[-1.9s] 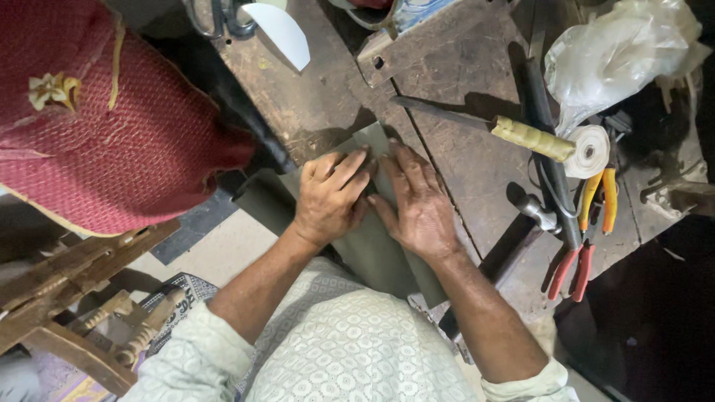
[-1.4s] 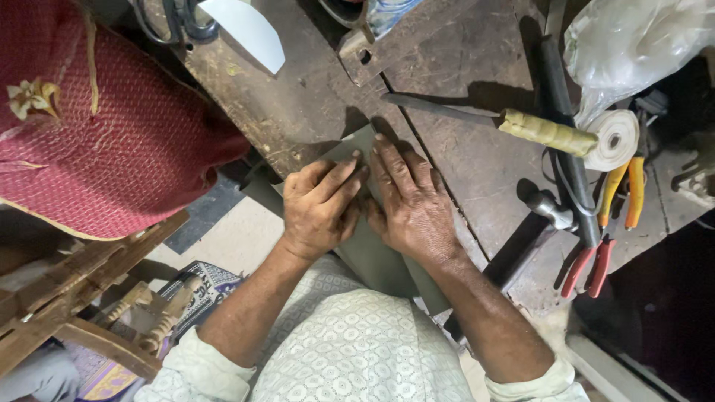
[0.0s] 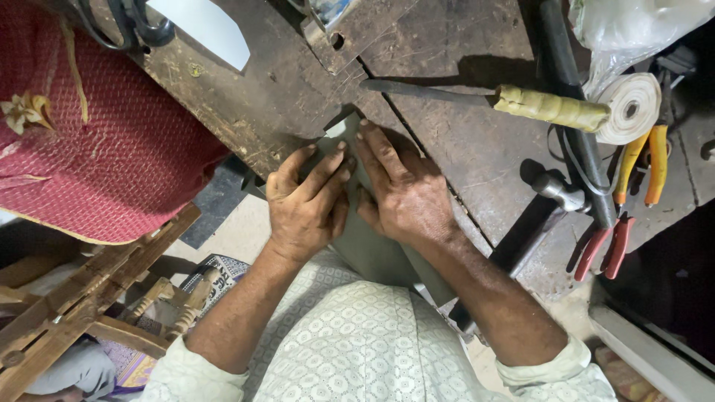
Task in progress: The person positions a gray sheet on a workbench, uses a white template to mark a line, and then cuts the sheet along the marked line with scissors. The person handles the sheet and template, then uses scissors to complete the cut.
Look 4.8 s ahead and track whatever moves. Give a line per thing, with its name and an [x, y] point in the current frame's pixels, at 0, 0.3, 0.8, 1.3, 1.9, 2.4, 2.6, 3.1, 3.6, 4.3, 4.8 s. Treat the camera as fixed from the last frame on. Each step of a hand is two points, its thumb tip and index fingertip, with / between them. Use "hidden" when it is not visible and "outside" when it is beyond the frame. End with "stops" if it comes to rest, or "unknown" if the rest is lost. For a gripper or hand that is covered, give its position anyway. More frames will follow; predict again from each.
gray sheet: [363, 218] [362, 222] [361, 225] [357, 220] [361, 215] [363, 201] [361, 196] [362, 199] [356, 196] [353, 194] [357, 209]
left hand: [342, 191]/[348, 168] [342, 194]/[351, 165] [341, 189]/[354, 159] [349, 180]/[350, 158] [345, 177]/[349, 150] [382, 193]/[350, 140] [386, 192]/[372, 127] [397, 207]/[379, 124] [381, 219]/[375, 122] [373, 219]/[373, 124] [386, 231]/[382, 135]
right hand: [362, 193]/[362, 137] [363, 195]/[359, 132] [363, 186]/[356, 121] [358, 174]/[355, 117] [407, 242]/[414, 200] [444, 288]/[456, 258] [450, 294]/[458, 267] [449, 306]/[459, 290] [458, 310]/[463, 304] [452, 314]/[459, 307] [458, 308]/[470, 297]

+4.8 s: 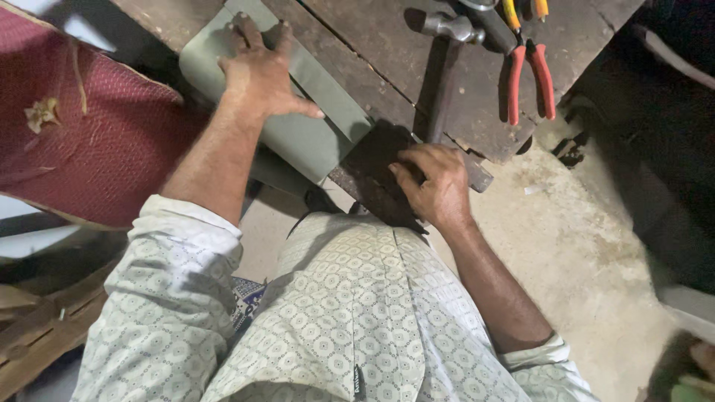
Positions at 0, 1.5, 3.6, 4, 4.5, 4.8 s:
gray sheet: [281, 100] [219, 169] [235, 45] [244, 70] [247, 103] [272, 69]
left hand: [315, 121]/[283, 21] [221, 219]/[226, 198] [218, 165]/[200, 154] [213, 167]/[199, 154] [217, 209]/[198, 196] [259, 177]/[245, 167]
right hand: [392, 169]/[400, 154] [268, 180]/[229, 149] outside [520, 23]/[528, 14] [498, 62]/[499, 57] [401, 39]/[404, 26]

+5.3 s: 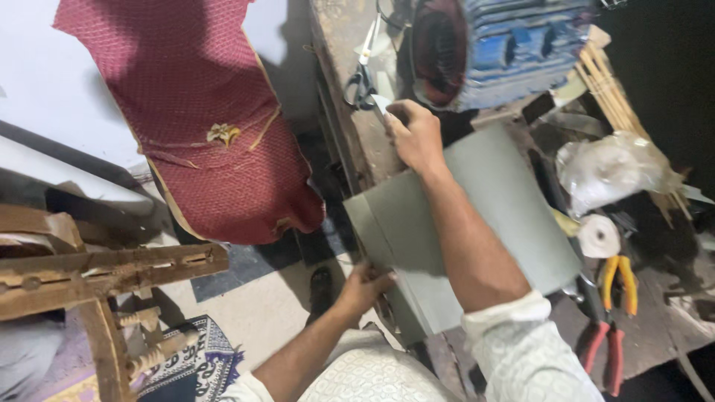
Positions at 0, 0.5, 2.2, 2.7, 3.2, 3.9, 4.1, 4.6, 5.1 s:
gray sheet: [458, 229] [458, 215] [418, 272] [487, 206] [506, 214] stops
black-handled scissors: [363, 69] [361, 65] hidden [509, 367] [475, 334] [468, 334] [466, 332] [465, 327] [466, 312]
left hand: [399, 272]/[388, 265] [384, 252]/[384, 243] [381, 205]/[377, 211] [417, 199]/[411, 199] [429, 205]/[418, 205] [430, 204]/[421, 205] [430, 205]/[421, 205] [428, 208]/[422, 207] [438, 221]/[432, 222]
right hand: [383, 111]/[385, 104] [349, 83]/[373, 76] unknown

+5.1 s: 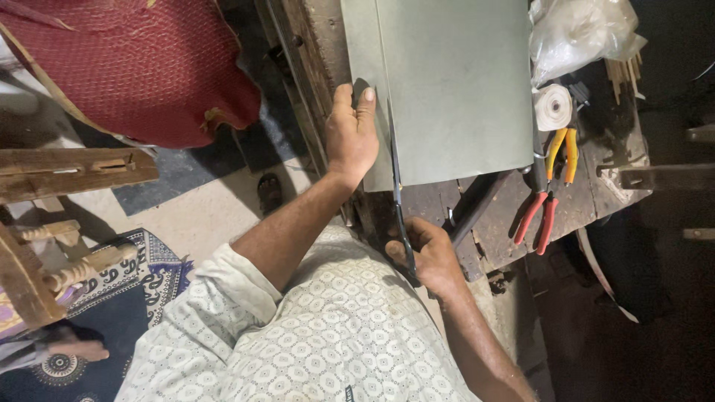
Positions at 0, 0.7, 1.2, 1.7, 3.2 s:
black-handled scissors: [398, 197] [406, 183] [401, 174] [402, 172] [410, 142]
left hand: [368, 91]/[364, 96] [386, 102]/[382, 100] [380, 80]/[379, 94] [374, 63]/[373, 74] [391, 75]/[394, 88]
right hand: [387, 247]/[393, 236] [388, 237]/[392, 219] [383, 226]/[388, 212] [387, 216]/[388, 213] [397, 203]/[399, 197]

